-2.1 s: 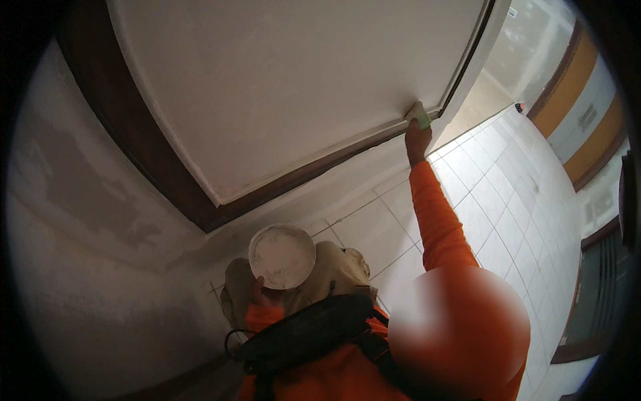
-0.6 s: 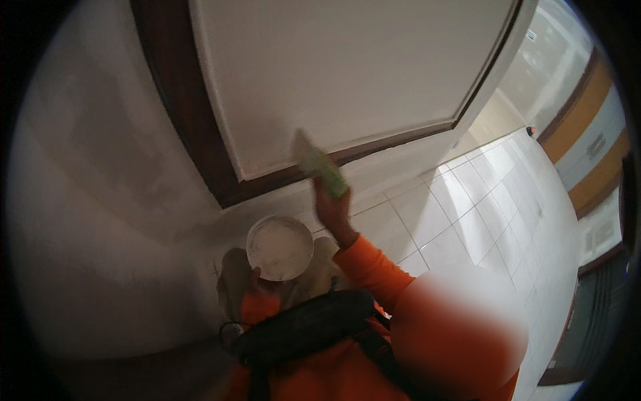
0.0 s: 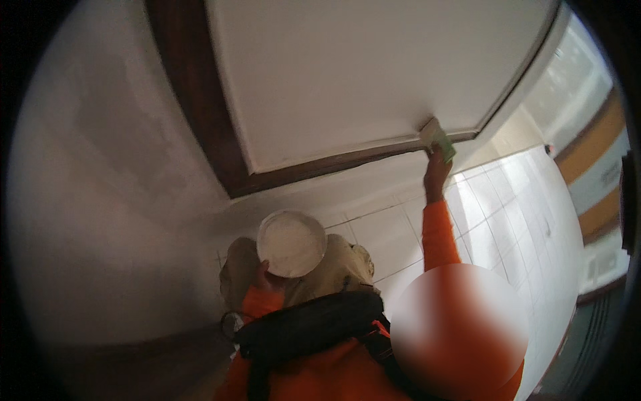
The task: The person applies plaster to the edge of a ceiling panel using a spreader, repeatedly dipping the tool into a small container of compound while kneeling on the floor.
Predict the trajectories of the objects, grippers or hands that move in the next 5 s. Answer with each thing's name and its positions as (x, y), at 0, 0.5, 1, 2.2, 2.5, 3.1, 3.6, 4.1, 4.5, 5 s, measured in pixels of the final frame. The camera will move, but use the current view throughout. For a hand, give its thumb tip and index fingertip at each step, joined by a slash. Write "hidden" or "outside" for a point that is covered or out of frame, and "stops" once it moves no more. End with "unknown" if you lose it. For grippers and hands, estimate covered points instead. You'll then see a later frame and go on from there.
round white plaster container: (291, 244) (298, 238) (298, 236) (312, 233) (295, 243) (299, 235) (299, 232) (270, 233) (299, 243) (304, 245)
green plastic spreader: (437, 139) (337, 171) (349, 170) (397, 160) (474, 118) (353, 177) (344, 241) (365, 246) (355, 186) (359, 158)
left hand: (264, 261)/(275, 247) (272, 257)/(281, 243) (272, 255)/(282, 243) (299, 266)/(285, 243) (280, 269)/(269, 255) (269, 254)/(278, 240) (266, 246)/(276, 234) (246, 255)/(255, 242) (272, 261)/(282, 249) (280, 262)/(288, 249)
right hand: (438, 144)/(434, 138) (340, 181)/(338, 176) (359, 173)/(356, 162) (404, 174)/(406, 165) (475, 125)/(470, 123) (369, 185)/(355, 179) (369, 243)/(348, 242) (378, 247)/(359, 245) (366, 191)/(366, 173) (358, 167)/(358, 158)

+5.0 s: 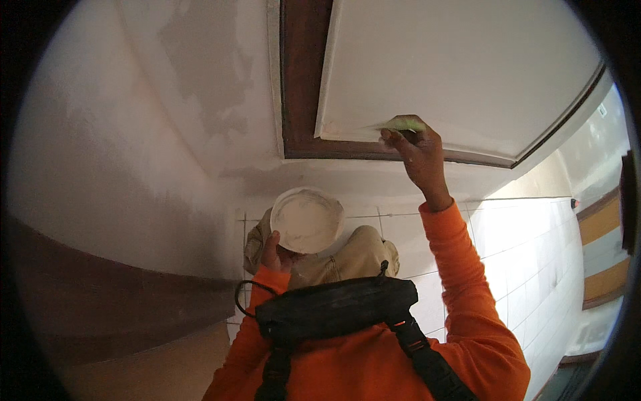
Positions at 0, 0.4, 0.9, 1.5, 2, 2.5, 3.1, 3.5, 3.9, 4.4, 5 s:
round white plaster container: (306, 221) (327, 231) (325, 229) (323, 228) (320, 228) stops
green plastic spreader: (395, 125) (352, 121) (347, 117) (350, 117) (394, 81) (352, 141) (341, 134) (338, 134) (336, 133) (370, 146) (340, 141)
left hand: (273, 231)/(287, 221) (295, 242)/(309, 232) (292, 241)/(305, 229) (292, 239)/(307, 225) (288, 240)/(300, 228) stops
right hand: (391, 135)/(393, 126) (363, 126)/(364, 118) (357, 124)/(359, 116) (355, 122)/(360, 115) (388, 93)/(392, 86) (358, 156)/(357, 151) (346, 148)/(344, 143) (343, 148)/(342, 144) (338, 149)/(338, 144) (377, 161)/(374, 154) (348, 154)/(342, 151)

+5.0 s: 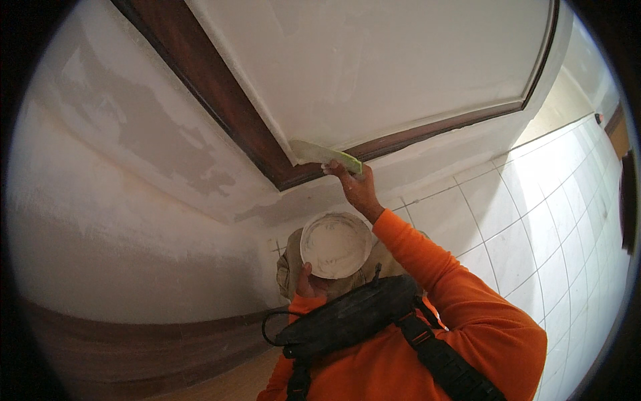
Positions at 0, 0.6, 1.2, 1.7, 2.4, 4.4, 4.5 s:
round white plaster container: (335, 246) (335, 246) (338, 230) (382, 225) (618, 179) hidden hidden
green plastic spreader: (325, 155) (353, 148) (467, 196) (506, 104) hidden hidden hidden
left hand: (305, 262)/(316, 247) (306, 264)/(319, 248) (310, 254)/(318, 238) (342, 246)/(362, 226) unknown
right hand: (336, 167)/(332, 164) (365, 161)/(365, 154) (477, 205)/(470, 201) (546, 129)/(526, 97) unknown

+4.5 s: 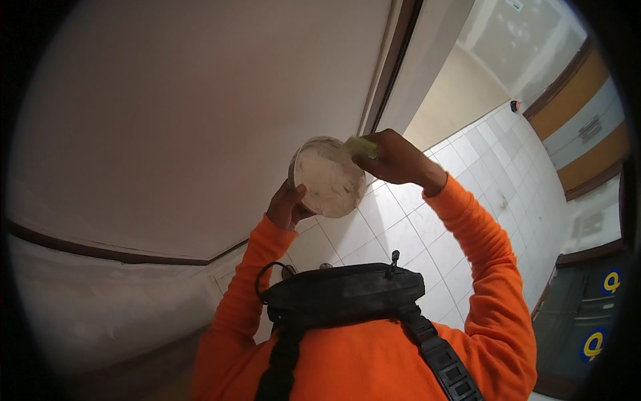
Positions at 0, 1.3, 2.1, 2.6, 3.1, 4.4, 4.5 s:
round white plaster container: (327, 177) (325, 202) (320, 208) (326, 205) (317, 214) (298, 224) (295, 226)
green plastic spreader: (357, 147) outside outside hidden (360, 106) (400, 18) (366, 72)
left hand: (303, 185)/(310, 170) (294, 201)/(304, 204) (292, 210)/(302, 209) (293, 209)/(305, 208) (286, 219)/(297, 216) (273, 232)/(282, 229) (273, 232)/(281, 229)
right hand: (357, 159)/(351, 150) outside outside unknown

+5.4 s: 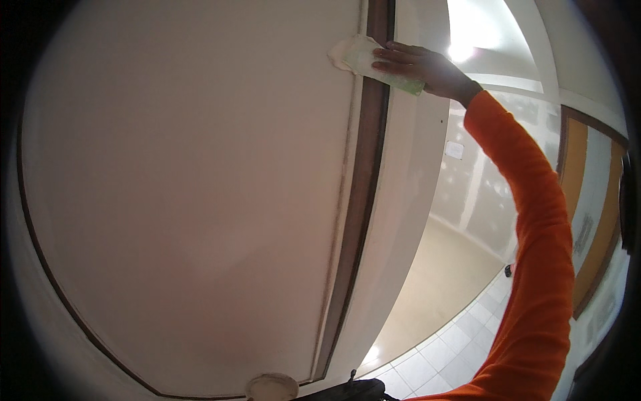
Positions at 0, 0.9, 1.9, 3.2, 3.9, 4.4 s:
green plastic spreader: (379, 64) (352, 31) outside outside (359, 125) (375, 133)
right hand: (412, 70)/(384, 60) (365, 47)/(356, 38) outside (361, 3)/outside (366, 157)/(359, 132) (412, 144)/(370, 128)

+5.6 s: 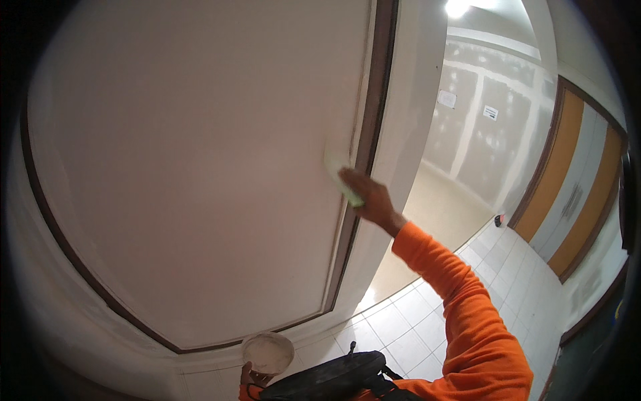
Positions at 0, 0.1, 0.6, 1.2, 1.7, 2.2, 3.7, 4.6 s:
round white plaster container: hidden (268, 354) (270, 360) (263, 356) (269, 364) (270, 352) (265, 367) (296, 347)
green plastic spreader: (344, 180) (341, 213) (380, 66) (367, 159) (370, 163) (374, 18) (356, 149) (376, 57)
right hand: (356, 202)/(343, 174) (352, 229)/(339, 206) (388, 81)/(378, 61) (368, 179)/(362, 158) (394, 169)/(368, 160) (374, 35)/(373, 25) (375, 164)/(363, 149) (379, 73)/(374, 67)

